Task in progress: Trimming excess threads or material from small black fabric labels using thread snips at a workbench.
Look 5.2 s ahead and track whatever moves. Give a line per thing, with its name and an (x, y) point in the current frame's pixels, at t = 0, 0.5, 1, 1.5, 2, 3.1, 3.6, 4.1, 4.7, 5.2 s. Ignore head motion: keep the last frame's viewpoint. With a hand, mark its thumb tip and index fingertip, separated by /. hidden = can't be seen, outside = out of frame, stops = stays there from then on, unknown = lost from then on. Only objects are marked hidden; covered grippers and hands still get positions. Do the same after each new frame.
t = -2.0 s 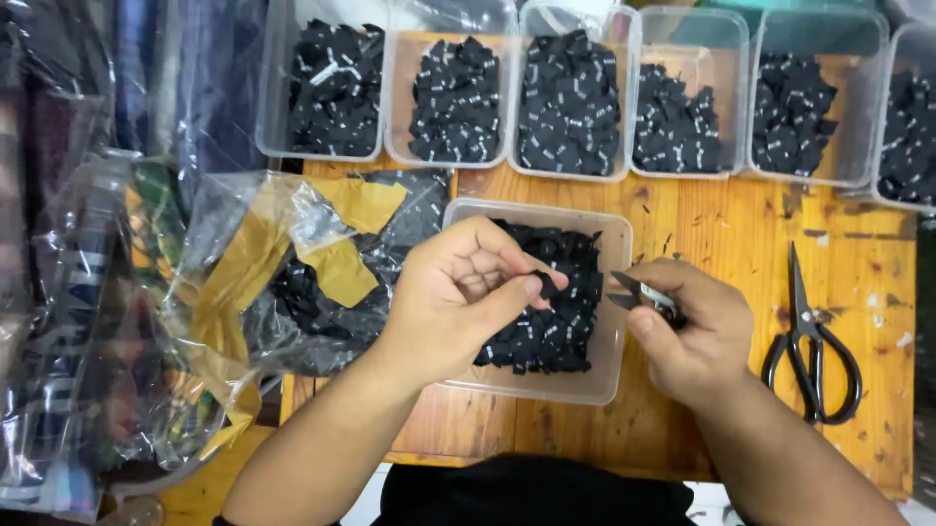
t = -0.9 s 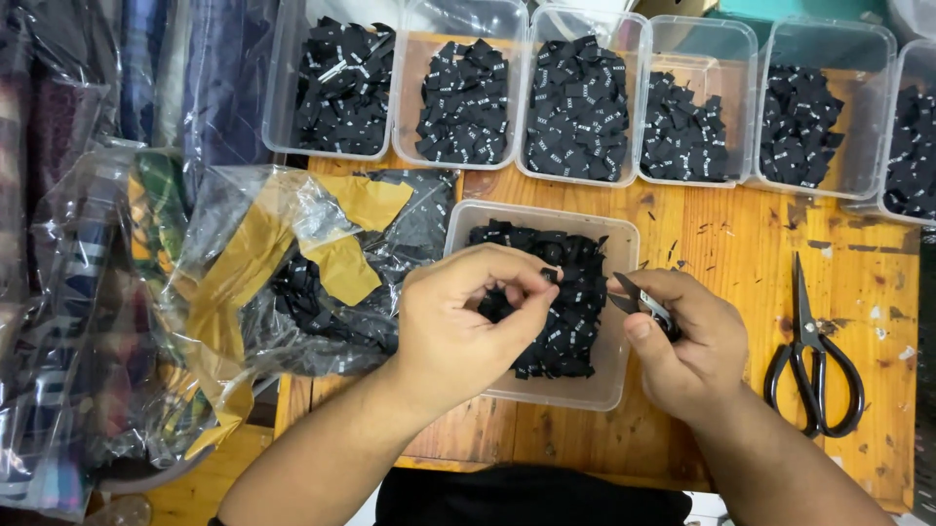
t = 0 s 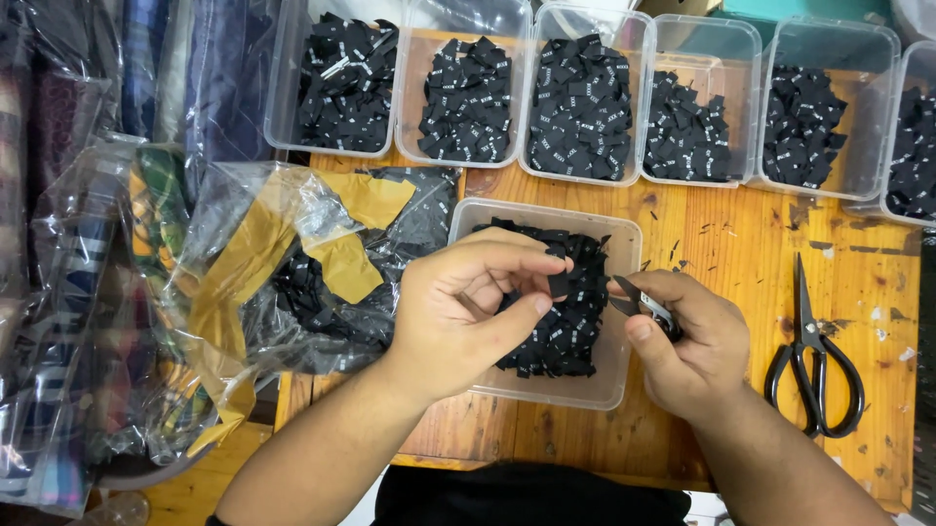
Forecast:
black thread snips: (646, 305) (646, 307) (624, 308) (615, 311) (612, 314) (617, 314) (653, 337) (665, 330) outside (800, 253)
small black fabric label: (559, 283) (551, 279) (568, 284) (572, 292) (574, 301) (577, 300) hidden hidden hidden hidden
left hand: (550, 298)/(558, 270) (554, 291)/(551, 275) (556, 286)/(566, 274) (560, 292)/(566, 289) (565, 304)/(572, 298) (564, 299)/(571, 297) (569, 322)/(595, 317) (594, 341)/(606, 327) (537, 282)/(539, 289) (519, 297)/(553, 297)
right hand: (633, 319)/(621, 284) (630, 321)/(618, 286) (603, 331)/(606, 286) (595, 331)/(603, 287) (595, 335)/(597, 292) (600, 333)/(603, 293) (599, 365)/(605, 334) (624, 321)/(638, 322) outside unknown

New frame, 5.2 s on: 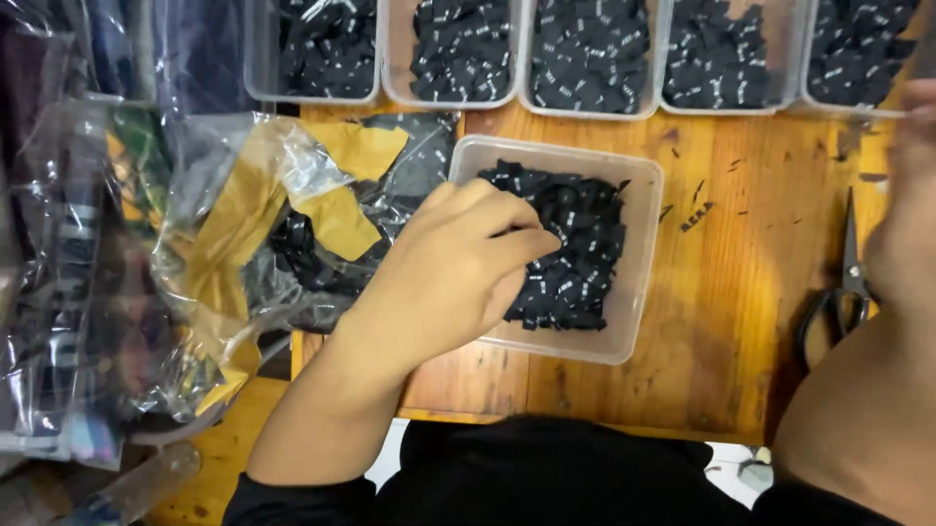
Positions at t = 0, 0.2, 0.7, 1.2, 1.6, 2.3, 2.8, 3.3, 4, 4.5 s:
black thread snips: (844, 180) (742, 212) (656, 232) (643, 228) (630, 239) (633, 236) (631, 234) (628, 243) (628, 248) (612, 260)
left hand: (513, 249)/(551, 247) (515, 270)/(534, 273) (532, 324)/(520, 320) (492, 294)/(503, 308) (497, 298)/(498, 321) (466, 206)/(466, 212) (404, 153)/(419, 158) (344, 100)/(337, 57) (530, 282)/(536, 229) (530, 270)/(572, 219)

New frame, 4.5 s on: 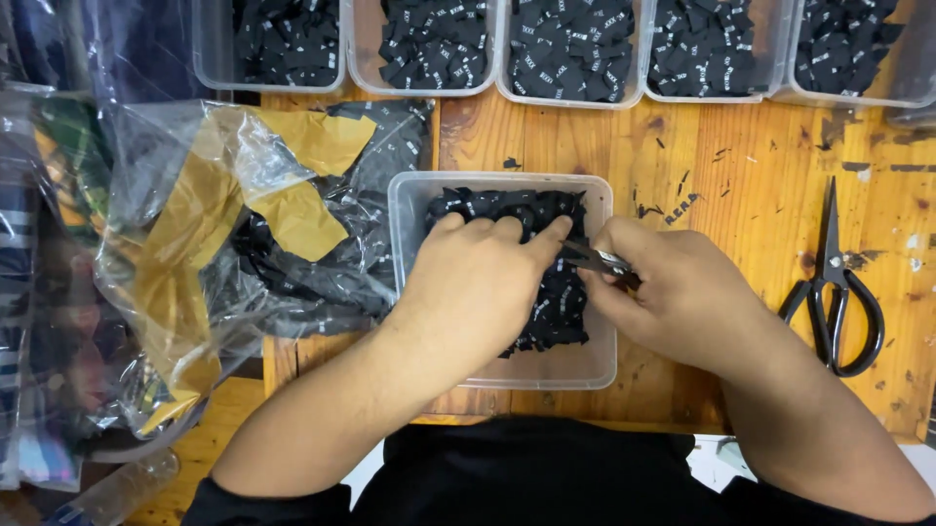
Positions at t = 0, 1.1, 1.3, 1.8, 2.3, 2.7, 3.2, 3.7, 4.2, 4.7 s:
black thread snips: (600, 260) (602, 250) (603, 249) (596, 250) (596, 250) (593, 255) (592, 259) (592, 259) (609, 255) (636, 276)
small black fabric label: hidden hidden hidden hidden hidden hidden hidden hidden (533, 258) (559, 292)
left hand: (516, 270)/(559, 217) (513, 261)/(521, 250) (517, 247)/(529, 249) (523, 232)/(535, 214) (265, 73)/(264, 57) (381, 117)/(355, 68) (483, 271)/(508, 240) (502, 249)/(500, 260) (524, 272)/(521, 273) (545, 301)/(548, 299)
right hand: (586, 279)/(608, 268) (588, 268)/(619, 275) (589, 270)/(617, 275) (585, 273)/(615, 277) (584, 275)/(616, 279) (578, 278)/(599, 272) (581, 277)/(575, 237) (581, 277)/(569, 232) (585, 273)/(582, 224) (591, 284)/(583, 248)

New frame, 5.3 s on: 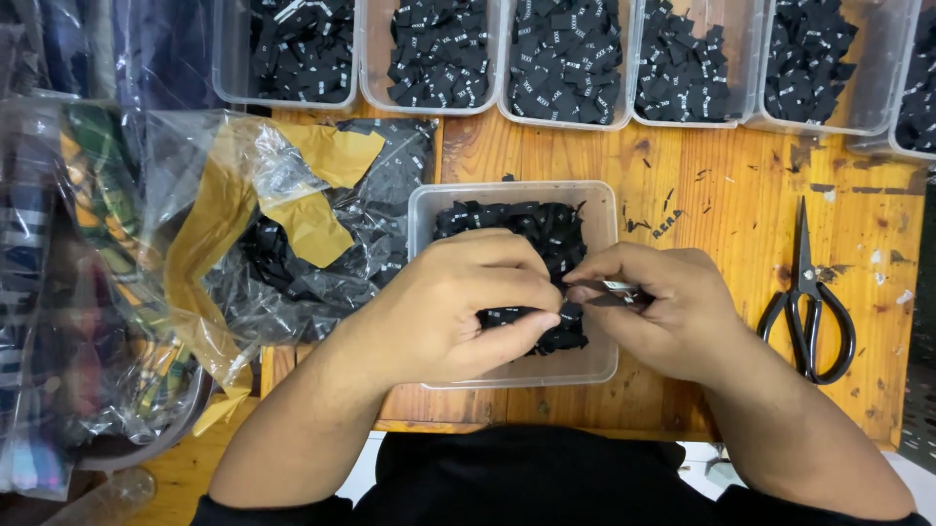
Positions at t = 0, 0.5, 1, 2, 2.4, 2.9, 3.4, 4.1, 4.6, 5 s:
black thread snips: (614, 294) (642, 287) (641, 293) (671, 261) (752, 133) (779, 114) (746, 161) (731, 169) (738, 168) (765, 170)
small black fabric label: (565, 298) (564, 295) (573, 296) (609, 255) (685, 133) hidden hidden hidden hidden hidden
left hand: (554, 310)/(552, 320) (552, 300)/(545, 307) (560, 302)/(550, 306) (553, 294)/(543, 300) (548, 282)/(533, 288) (541, 276)/(537, 279) (542, 284)/(510, 291) (463, 275)/(489, 289) (495, 278)/(500, 284) (526, 292)/(542, 312)
right hand: (580, 297)/(573, 281) (592, 293)/(582, 265) (590, 297)/(593, 292) (621, 258)/(620, 263) (706, 132)/(704, 145) (733, 120)/(760, 69) (700, 162)/(706, 113) (687, 168)/(682, 138) (692, 167)/(688, 140) (716, 161)/(706, 141)

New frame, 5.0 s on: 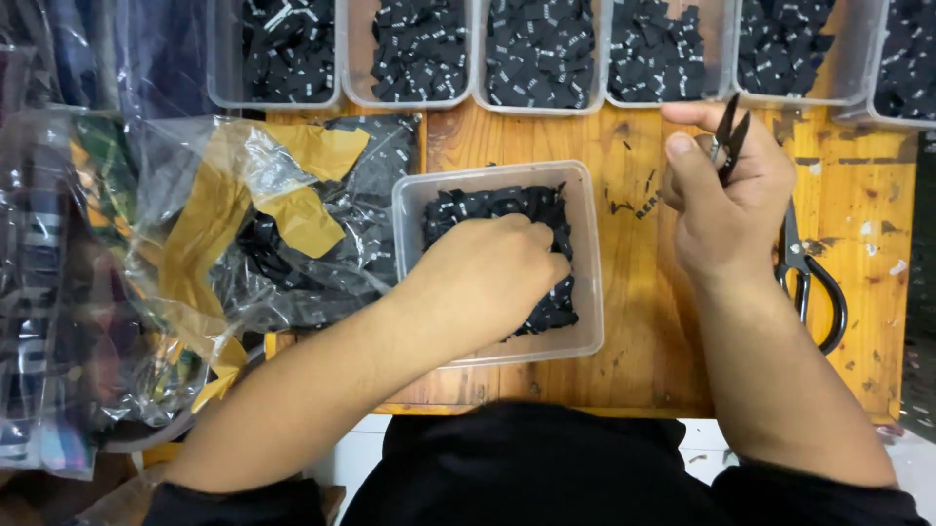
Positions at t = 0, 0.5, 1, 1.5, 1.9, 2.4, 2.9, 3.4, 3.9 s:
black thread snips: (725, 142) (716, 160) (593, 289) (616, 262) (624, 259) (629, 257) (630, 256) (620, 257) (618, 255)
left hand: (509, 274)/(524, 293) (558, 272)/(544, 280) (529, 274)/(531, 273) (521, 279)/(517, 277) (510, 268)/(516, 274) (515, 273)/(527, 277) (519, 270)/(526, 280) (523, 275)/(528, 278) (521, 278)/(524, 283)
right hand: (679, 136)/(668, 117) (669, 158)/(656, 145) (545, 302)/(541, 268) (571, 263)/(569, 265) (584, 260)/(566, 252) (584, 257)/(586, 267) (584, 256)/(587, 266) (577, 258)/(580, 265) (577, 257)/(577, 262)

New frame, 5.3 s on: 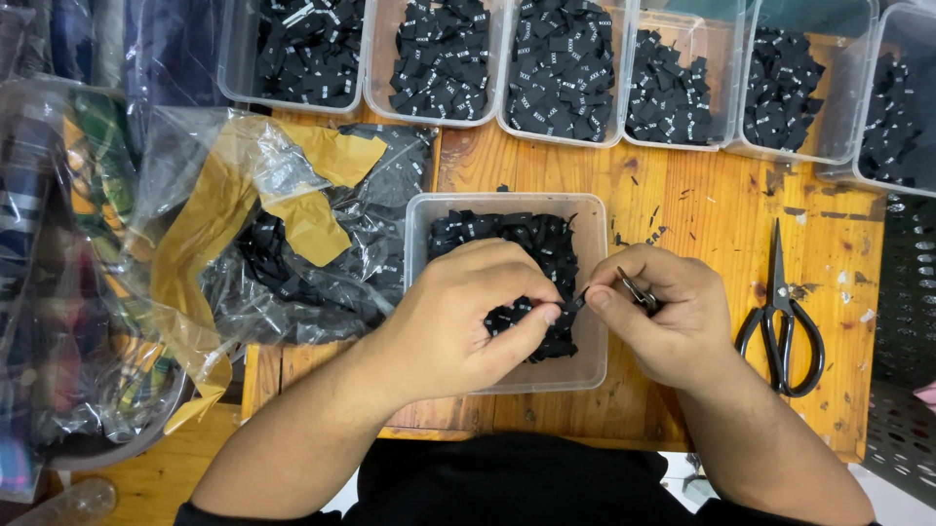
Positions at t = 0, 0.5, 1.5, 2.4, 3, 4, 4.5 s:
left hand: (555, 306)/(555, 313) (558, 309)/(556, 314) (558, 312)/(557, 316) (559, 313)/(555, 312) (559, 314)/(553, 312) (561, 326)/(549, 313) (561, 327)/(549, 313)

